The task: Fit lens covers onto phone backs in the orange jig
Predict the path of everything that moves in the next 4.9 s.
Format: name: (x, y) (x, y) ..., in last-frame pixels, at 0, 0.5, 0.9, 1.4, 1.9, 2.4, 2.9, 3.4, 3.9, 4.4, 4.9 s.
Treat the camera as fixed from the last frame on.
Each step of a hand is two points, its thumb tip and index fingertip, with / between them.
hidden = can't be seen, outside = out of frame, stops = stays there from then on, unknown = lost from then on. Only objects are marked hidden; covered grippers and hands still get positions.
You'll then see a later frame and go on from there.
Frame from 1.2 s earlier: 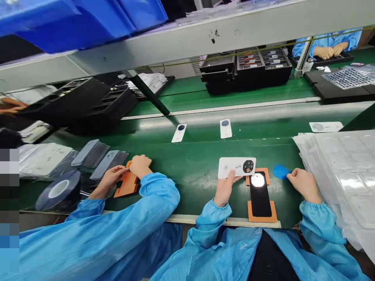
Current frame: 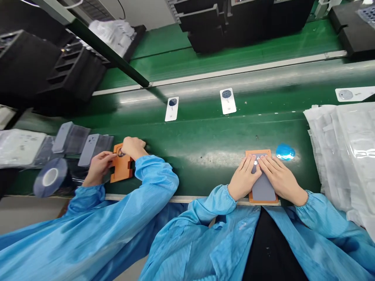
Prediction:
white phone back panel: (262, 180) (263, 181) (264, 180) (291, 157) (291, 160) (297, 153) (285, 148) (276, 146) (296, 91) (304, 93) (304, 93)
white phone back panel: (227, 101) (227, 101) (227, 101) (227, 101) (227, 101) (227, 101) (227, 101) (227, 101) (227, 101) (227, 101) (252, 101)
left hand: (255, 176)/(259, 168) (253, 186)/(258, 174) (253, 184)/(257, 169) (275, 171)/(276, 167) (275, 169)/(276, 168) (269, 163)/(266, 161) (265, 164)/(259, 160) (259, 163)/(254, 161) (248, 148)/(246, 146) (246, 149)/(246, 150) (247, 149)/(247, 151)
right hand: (268, 175)/(259, 163) (275, 184)/(262, 169) (275, 184)/(261, 174) (286, 159)/(276, 162) (280, 161)/(277, 163) (269, 164)/(271, 161) (265, 162)/(266, 158) (262, 164)/(265, 158) (274, 112)/(276, 111) (252, 112)/(264, 102) (256, 103)/(262, 101)

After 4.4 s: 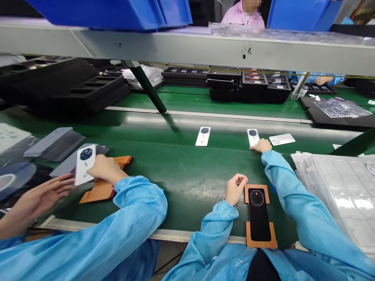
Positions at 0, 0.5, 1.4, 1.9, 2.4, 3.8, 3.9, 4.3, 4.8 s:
white phone back panel: (254, 137) (255, 138) (261, 195) hidden hidden (223, 177) (220, 178) (235, 179) (254, 182)
right hand: (250, 148)/(260, 142) (254, 141)/(259, 141) (263, 190)/(260, 189) unknown

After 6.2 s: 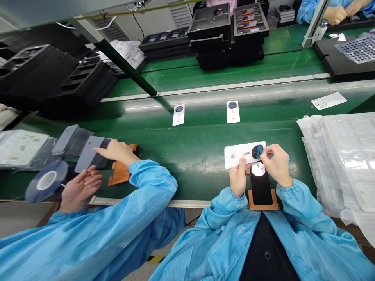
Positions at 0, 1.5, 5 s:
white phone back panel: (245, 154) (260, 177) (301, 111)
white phone back panel: (233, 112) (233, 112) (265, 101)
left hand: (243, 157)/(245, 151) (253, 181)/(261, 173) (256, 100)/(252, 97)
right hand: (267, 153)/(266, 155) (271, 181)/(259, 169) (266, 168)/(260, 166)

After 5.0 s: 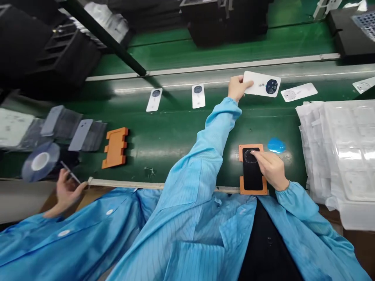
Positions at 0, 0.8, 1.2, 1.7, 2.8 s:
white phone back panel: (262, 84) (224, 135) (235, 140) (245, 144) (237, 138)
round blue protective film: hidden hidden hidden (257, 140) (275, 144)
left hand: (253, 82)/(249, 79) (233, 139)/(231, 134) (249, 141)/(246, 143) (246, 147)/(253, 141) (234, 139)/(238, 135)
right hand: (258, 156)/(252, 154) (259, 160)/(253, 156) (258, 152)/(255, 152) (257, 143)/(255, 144) (279, 143)/(279, 145)

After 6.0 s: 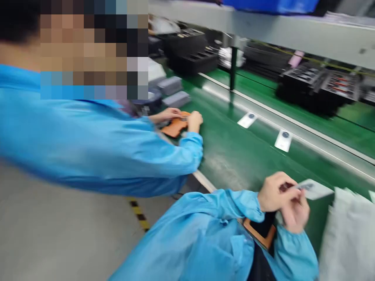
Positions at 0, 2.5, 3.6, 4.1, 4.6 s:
white phone back panel: (312, 190) (338, 160) stops
white phone back panel: (284, 140) (306, 149) hidden hidden (303, 145)
round clear lens cover: hidden (317, 234) (274, 195) (273, 193) (273, 192)
left hand: (305, 195)/(301, 191) (303, 161)/(303, 144) unknown
right hand: (293, 198)/(281, 189) (325, 251)/(316, 235) (273, 209)/(272, 197) unknown

